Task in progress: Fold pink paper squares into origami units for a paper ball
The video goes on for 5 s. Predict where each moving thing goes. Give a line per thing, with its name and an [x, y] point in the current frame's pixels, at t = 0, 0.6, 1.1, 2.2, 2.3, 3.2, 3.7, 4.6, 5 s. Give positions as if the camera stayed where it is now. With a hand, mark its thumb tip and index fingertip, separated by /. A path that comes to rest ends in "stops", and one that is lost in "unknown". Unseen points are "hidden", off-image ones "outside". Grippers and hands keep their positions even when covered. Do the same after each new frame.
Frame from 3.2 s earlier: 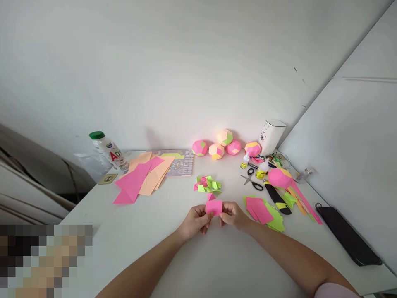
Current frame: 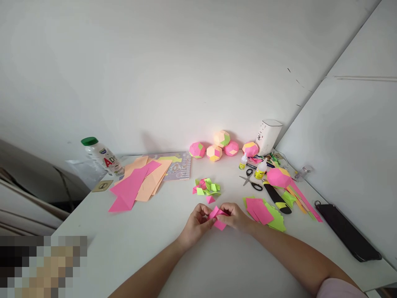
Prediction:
left hand: [215, 216]/[208, 216] [214, 219]/[219, 207] [214, 217]/[220, 214] [216, 214]/[214, 207] stops
right hand: [218, 217]/[226, 218] [216, 217]/[217, 220] [217, 215]/[219, 215] [218, 213]/[212, 208] [217, 212]/[212, 209] [216, 214]/[210, 211] [217, 212]/[212, 215] [216, 215]/[210, 209] [217, 214]/[211, 208]

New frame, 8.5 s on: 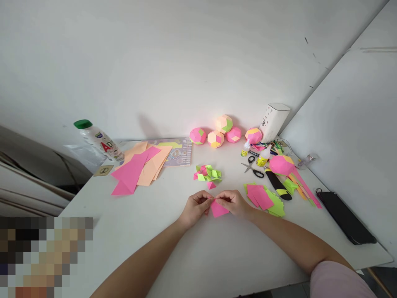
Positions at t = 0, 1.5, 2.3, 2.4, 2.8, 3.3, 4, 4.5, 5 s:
left hand: [214, 199]/[213, 201] [211, 196]/[209, 201] [209, 195]/[207, 198] [211, 197]/[211, 198] [215, 200]/[221, 198] [215, 200]/[222, 198] [215, 200]/[221, 200] [217, 203]/[214, 208] [215, 203]/[212, 208]

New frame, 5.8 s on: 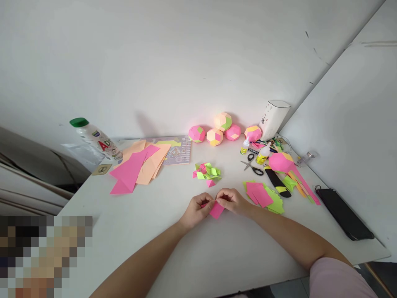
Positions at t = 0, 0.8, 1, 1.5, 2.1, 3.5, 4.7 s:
small pink origami paper: [216, 209] [221, 201] [220, 201] [218, 208] [217, 201] [214, 200] [212, 199]
left hand: [215, 201]/[212, 206] [207, 193]/[206, 198] [208, 192]/[209, 197] [215, 201]/[213, 205] [210, 194]/[207, 199] [209, 191]/[208, 187] [214, 198]/[214, 189]
right hand: [218, 202]/[219, 204] [224, 193]/[227, 196] [224, 192]/[226, 195] [219, 201]/[220, 203] [222, 192]/[222, 192] [217, 199]/[213, 188] [218, 195]/[221, 197]

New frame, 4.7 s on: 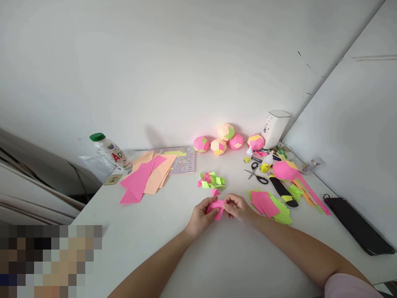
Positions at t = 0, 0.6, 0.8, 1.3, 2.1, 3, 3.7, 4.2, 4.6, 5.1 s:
left hand: [219, 208]/[218, 198] [220, 208]/[223, 210] [220, 208]/[224, 208] [220, 208]/[225, 205] [218, 208]/[221, 203] [219, 208]/[226, 206] [219, 207]/[225, 208] [219, 206]/[223, 208] [219, 206]/[219, 211] [218, 205]/[216, 209]

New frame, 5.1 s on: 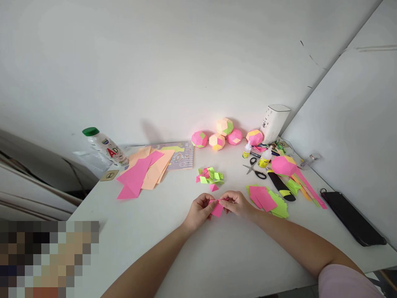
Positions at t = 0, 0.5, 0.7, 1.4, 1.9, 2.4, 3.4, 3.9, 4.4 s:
left hand: [216, 200]/[214, 204] [212, 198]/[209, 203] [212, 199]/[212, 201] [218, 204]/[214, 208] [218, 205]/[215, 208] [212, 198]/[211, 202] [216, 202]/[217, 192] [217, 204]/[218, 193] [216, 201]/[214, 193]
right hand: [220, 202]/[220, 204] [221, 200]/[221, 204] [221, 201]/[221, 204] [225, 203]/[227, 203] [220, 206]/[222, 207] [224, 195]/[226, 197] [222, 197]/[218, 193] [222, 199]/[217, 195] [220, 202]/[219, 202]

